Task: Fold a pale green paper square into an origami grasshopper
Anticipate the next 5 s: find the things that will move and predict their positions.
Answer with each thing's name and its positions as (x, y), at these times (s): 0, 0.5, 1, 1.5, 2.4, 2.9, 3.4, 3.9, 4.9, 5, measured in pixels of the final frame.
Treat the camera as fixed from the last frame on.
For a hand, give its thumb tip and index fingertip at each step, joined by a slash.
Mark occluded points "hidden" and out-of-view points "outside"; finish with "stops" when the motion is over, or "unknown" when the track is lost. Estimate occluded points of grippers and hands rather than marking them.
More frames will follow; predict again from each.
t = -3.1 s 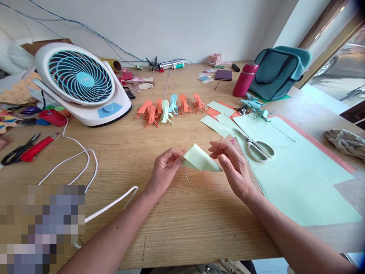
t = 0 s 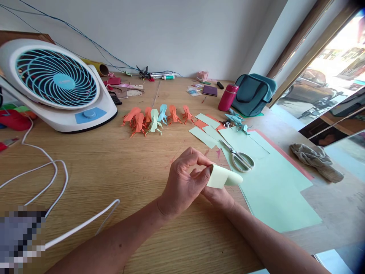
pale green folded paper square: (221, 177) (207, 163) (201, 155) (202, 154) (202, 155) (201, 154) (194, 148) (193, 145) (182, 153) (182, 153)
left hand: (211, 167)/(212, 170) (194, 152)/(193, 156) (187, 149)/(187, 152) (188, 144)/(189, 150) (195, 147)/(190, 154) (194, 148)/(189, 153) (189, 145)/(181, 148) (187, 143)/(180, 148) (190, 165)/(184, 166) (190, 165)/(184, 166)

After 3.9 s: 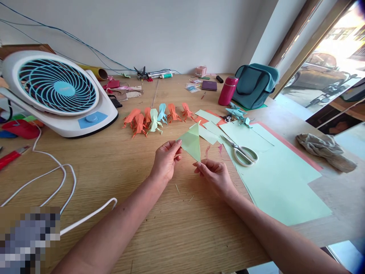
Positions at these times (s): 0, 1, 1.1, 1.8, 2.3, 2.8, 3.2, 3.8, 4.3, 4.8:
pale green folded paper square: (192, 142) (182, 151) (182, 151) (184, 154) (185, 156) (187, 156) stops
left hand: (186, 141)/(179, 146) (190, 162)/(185, 164) (191, 162)/(185, 164) (194, 165)/(189, 168) (193, 167)/(187, 169) (194, 170)/(190, 170) (190, 166)/(188, 168) (188, 163)/(186, 166) (187, 162)/(183, 165) (187, 163)/(183, 164)
right hand: (196, 163)/(195, 173) (201, 159)/(199, 165) (199, 161)/(200, 165) (200, 160)/(204, 168) (200, 161)/(201, 165) (200, 162)/(205, 170) stops

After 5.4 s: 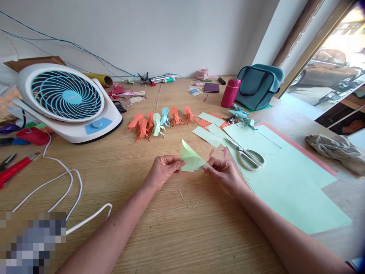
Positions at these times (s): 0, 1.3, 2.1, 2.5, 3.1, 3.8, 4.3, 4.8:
pale green folded paper square: (191, 158) (199, 165) (197, 166) (197, 166) (198, 168) (198, 169) (198, 171) (198, 173)
left hand: (190, 165)/(185, 165) (199, 171)/(193, 176) (198, 170)/(189, 180) (197, 170)/(188, 180) (200, 172)/(193, 177) stops
right hand: (203, 168)/(208, 173) (199, 172)/(206, 178) (197, 175)/(207, 179) (197, 174)/(209, 179) (201, 169)/(208, 177) (201, 171)/(210, 179) (201, 170)/(209, 179) (200, 173)/(209, 180)

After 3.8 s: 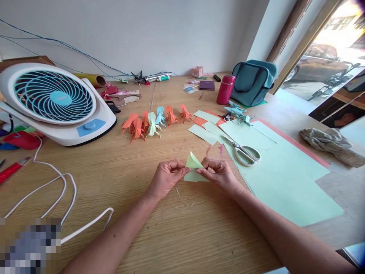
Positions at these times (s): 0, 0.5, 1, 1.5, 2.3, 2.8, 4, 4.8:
pale green folded paper square: (193, 167) (194, 169) (194, 171) (194, 172) (194, 175) (193, 177) (191, 183) (197, 169)
right hand: (196, 170)/(206, 176) (197, 168)/(205, 176) (196, 171)/(205, 178) (196, 170)/(207, 178) (195, 171)/(207, 180) (195, 173)/(205, 182) (192, 180)/(198, 186) (196, 171)/(203, 174)

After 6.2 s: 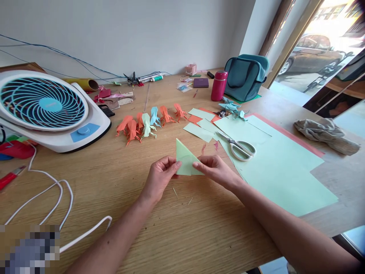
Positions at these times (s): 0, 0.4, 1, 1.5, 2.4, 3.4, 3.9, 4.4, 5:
pale green folded paper square: (186, 161) (184, 158) (183, 155) (178, 154) (178, 153) (177, 158) (191, 172) stops
left hand: (184, 163)/(180, 167) (186, 164)/(183, 169) (180, 160)/(178, 163) (174, 156)/(172, 160) (176, 157)/(174, 160) (185, 164)/(179, 173) (185, 166)/(185, 163) (188, 168)/(187, 175) (188, 169)/(188, 173)
right hand: (193, 163)/(195, 174) (189, 166)/(195, 177) (189, 168)/(194, 176) (190, 168)/(195, 177) (191, 165)/(198, 173) (193, 170)/(188, 168) (203, 156)/(206, 162) (202, 155)/(203, 162) (202, 155)/(203, 163)

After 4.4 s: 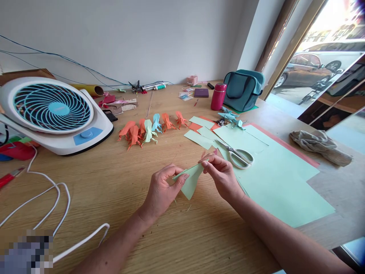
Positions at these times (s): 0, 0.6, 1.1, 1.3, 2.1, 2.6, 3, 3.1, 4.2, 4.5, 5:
pale green folded paper square: (191, 179) (191, 178) (192, 178) (193, 179) (193, 178) (191, 177) (190, 181) (189, 187) (197, 182) (196, 181) (196, 179)
left hand: (188, 174)/(187, 181) (188, 175)/(188, 179) (190, 177)/(189, 183) (192, 178)/(189, 184) (188, 176)/(186, 182) (184, 169)/(186, 177) (188, 172)/(192, 170) (191, 174)/(194, 174) (195, 180)/(190, 184) (194, 180)/(190, 181) (192, 178)/(189, 165)
right hand: (202, 162)/(203, 168) (202, 162)/(203, 170) (194, 172)/(193, 175) (193, 173)/(196, 179) (203, 160)/(206, 172) (207, 157)/(203, 165) (203, 159)/(200, 168) (199, 164)/(198, 174) (205, 157)/(201, 162) (205, 157)/(201, 162) (206, 157)/(205, 164)

